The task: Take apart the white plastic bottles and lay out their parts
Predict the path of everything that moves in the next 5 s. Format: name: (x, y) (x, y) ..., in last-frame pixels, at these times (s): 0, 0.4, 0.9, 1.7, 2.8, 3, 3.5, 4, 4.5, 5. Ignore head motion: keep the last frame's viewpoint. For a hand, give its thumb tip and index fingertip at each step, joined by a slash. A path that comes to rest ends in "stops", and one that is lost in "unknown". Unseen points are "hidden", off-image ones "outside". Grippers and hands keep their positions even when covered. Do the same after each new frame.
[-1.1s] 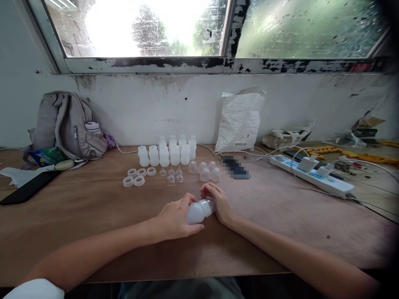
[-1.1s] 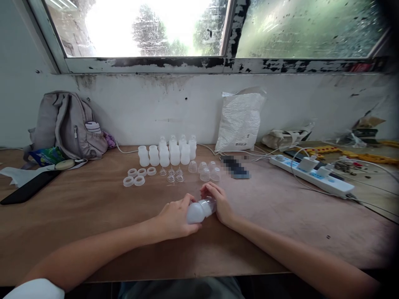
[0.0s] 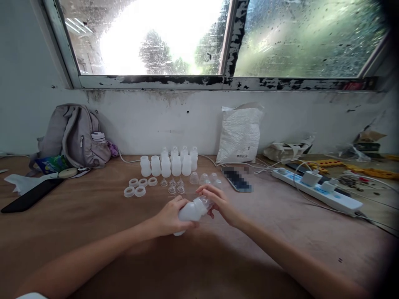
white baby bottle with clear cap: (192, 213) (188, 210) (164, 158) (154, 157) (156, 156) (154, 153) stops
white plastic screw ring: (140, 191) (140, 191) (140, 191) (140, 191) (140, 191) (140, 191) (139, 191) (139, 191) (146, 194) (157, 203)
clear silicone nipple: (181, 189) (181, 189) (181, 189) (181, 189) (181, 189) (181, 189) (181, 189) (181, 189) (180, 190) (171, 198)
left hand: (198, 226)/(195, 213) (198, 213)/(197, 195) (168, 153)/(165, 144) (156, 149)/(153, 143) (159, 152)/(156, 146) (159, 149)/(157, 142) (147, 192)/(150, 188) (140, 194)/(142, 188) (149, 198)/(152, 186) (161, 211)/(161, 198)
right hand: (202, 192)/(198, 195) (194, 196)/(194, 187) (204, 179)/(205, 177) (215, 179)/(215, 179) (208, 189)/(207, 190) (206, 193)/(204, 194) (190, 203)/(186, 203) (180, 191)/(184, 189) (181, 191)/(182, 187) (175, 202)/(170, 196)

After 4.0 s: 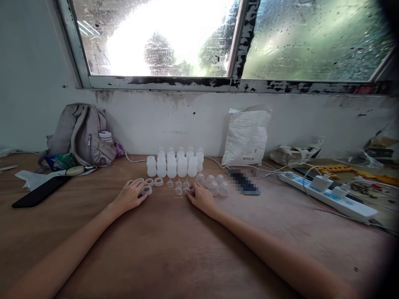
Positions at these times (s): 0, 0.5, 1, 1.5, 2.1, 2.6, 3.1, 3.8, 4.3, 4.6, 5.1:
white plastic screw ring: (147, 190) (156, 194) (168, 203) (170, 205) (171, 208) (170, 208) (171, 209) (172, 210) (172, 214) stops
clear silicone nipple: (186, 190) (187, 191) (179, 199) (175, 204) (175, 207) (171, 208) (172, 209) (172, 212) (172, 217) stops
left hand: (148, 193)/(149, 187) (157, 197)/(159, 186) (170, 211)/(169, 198) (172, 214)/(171, 199) (172, 216)/(175, 200) (168, 209)/(173, 202) (167, 212)/(172, 204) (168, 213)/(171, 207) (170, 214)/(172, 213) (169, 211)/(171, 210) (170, 212)/(170, 214)
right hand: (188, 192)/(191, 190) (189, 192)/(190, 188) (183, 202)/(178, 196) (181, 215)/(174, 205) (175, 208)/(175, 203) (173, 211)/(173, 205) (176, 212)/(173, 206) (176, 213)/(175, 208) (177, 215)/(177, 215) (175, 212)/(173, 210) (175, 212)/(174, 213)

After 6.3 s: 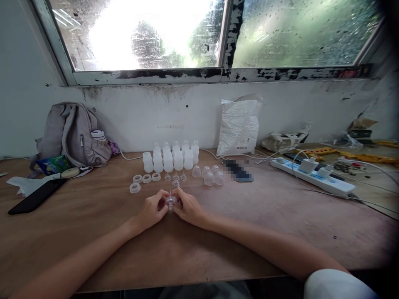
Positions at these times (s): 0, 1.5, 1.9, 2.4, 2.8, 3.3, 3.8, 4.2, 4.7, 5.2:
white plastic bottle body: (148, 163) (148, 163) (148, 163) (148, 163) (148, 163) (148, 163) (148, 163) (148, 163) (163, 181) (186, 195)
white plastic screw ring: (170, 202) (172, 202) (166, 202) (168, 209) (171, 203) (167, 200) (171, 194) (172, 195) (179, 179) (187, 182)
clear silicone nipple: (170, 205) (173, 202) (169, 198) (169, 205) (172, 200) (171, 197) (175, 193) (175, 192) (183, 179) (187, 177)
left hand: (167, 204)/(169, 200) (168, 206)/(170, 202) (165, 201)/(164, 193) (167, 208)/(169, 205) (166, 205)/(170, 201) (172, 206)/(168, 194) (150, 166)/(148, 159) (149, 158)/(147, 156) (162, 176)/(155, 166) (192, 191)/(188, 179)
right hand: (174, 205)/(172, 198) (177, 206)/(172, 198) (173, 202)/(174, 193) (170, 206)/(172, 202) (173, 199)/(172, 197) (175, 199)/(172, 196) (176, 193)/(175, 189) (176, 193)/(176, 189) (185, 179)/(185, 174) (188, 176)/(187, 174)

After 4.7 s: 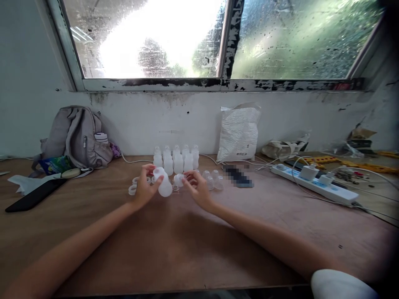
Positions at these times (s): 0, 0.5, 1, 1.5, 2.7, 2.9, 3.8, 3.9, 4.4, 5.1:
white plastic bottle body: (163, 182) (185, 197) (186, 200) (182, 206) (184, 205) (185, 205) (184, 207) (184, 207) (180, 198) (182, 204)
white plastic screw ring: (178, 180) (186, 182) (186, 186) (188, 190) (188, 189) (188, 189) (189, 192) (190, 191) (188, 187) (188, 191)
clear silicone nipple: (182, 179) (186, 177) (186, 180) (190, 185) (189, 184) (189, 184) (190, 188) stops
left hand: (162, 176)/(155, 166) (191, 192)/(187, 181) (196, 210)/(195, 199) (191, 215)/(191, 207) (193, 217)/(192, 209) (194, 214)/(192, 207) (190, 218)/(192, 212) (191, 216)/(190, 210) (182, 207)/(185, 193) (186, 214)/(184, 206)
right hand: (184, 179)/(184, 176) (188, 176)/(186, 175) (184, 192)/(182, 181) (189, 192)/(188, 186) (192, 202)/(181, 188) (186, 197)/(187, 186) (197, 207)/(181, 191) (195, 204)/(181, 189) (189, 199)/(182, 187) (195, 191)/(191, 185)

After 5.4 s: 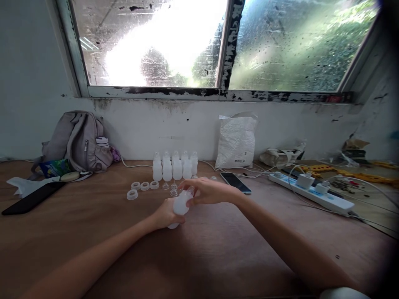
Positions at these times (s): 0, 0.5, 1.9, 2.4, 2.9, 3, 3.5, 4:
white plastic bottle body: (179, 210) (181, 210) (180, 207) (177, 201) (179, 202) (179, 203) (183, 205) (182, 206)
white plastic screw ring: (186, 196) (190, 202) (188, 197) (177, 188) (179, 190) (179, 191) (183, 193) (183, 194)
clear silicone nipple: (189, 193) hidden (189, 194) (177, 184) (179, 185) (180, 186) (183, 188) (183, 188)
clear plastic dome cap: hidden hidden (195, 180) (195, 180) (195, 182) (195, 178) (184, 182) (183, 185)
left hand: (184, 221)/(185, 211) (184, 221)/(187, 208) (188, 213)/(186, 204) (186, 202)/(180, 193) (188, 207)/(181, 195) (188, 207)/(182, 195) (189, 211)/(186, 200) (190, 216)/(188, 207)
right hand: (186, 204)/(183, 195) (188, 207)/(186, 198) (175, 197)/(180, 194) (197, 171)/(196, 169) (192, 184)/(193, 179) (192, 177)/(193, 173) (184, 184)/(180, 177) (182, 197)/(178, 176)

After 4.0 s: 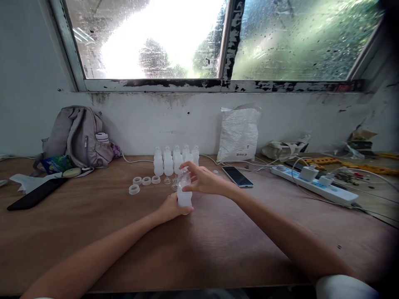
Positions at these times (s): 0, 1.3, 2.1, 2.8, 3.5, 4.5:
white plastic bottle body: (185, 200) (184, 199) (185, 197) (186, 210) (187, 214) (187, 205)
white plastic screw ring: (185, 189) (185, 187) (198, 193) (202, 213) (204, 216) (203, 205)
clear silicone nipple: (185, 182) (185, 181) (204, 192) (209, 216) hidden hidden
clear plastic dome cap: (185, 179) (186, 181) (205, 193) (210, 216) (211, 216) (209, 205)
left hand: (192, 209)/(190, 200) (192, 210)/(191, 201) (192, 204)/(185, 189) (184, 195)/(184, 201) (181, 202)/(183, 210) (184, 201)/(186, 201)
right hand: (184, 191)/(180, 171) (187, 198)/(182, 176) (197, 199)/(203, 187) (200, 222)/(199, 205) (207, 212)/(203, 214) (204, 191)/(206, 203)

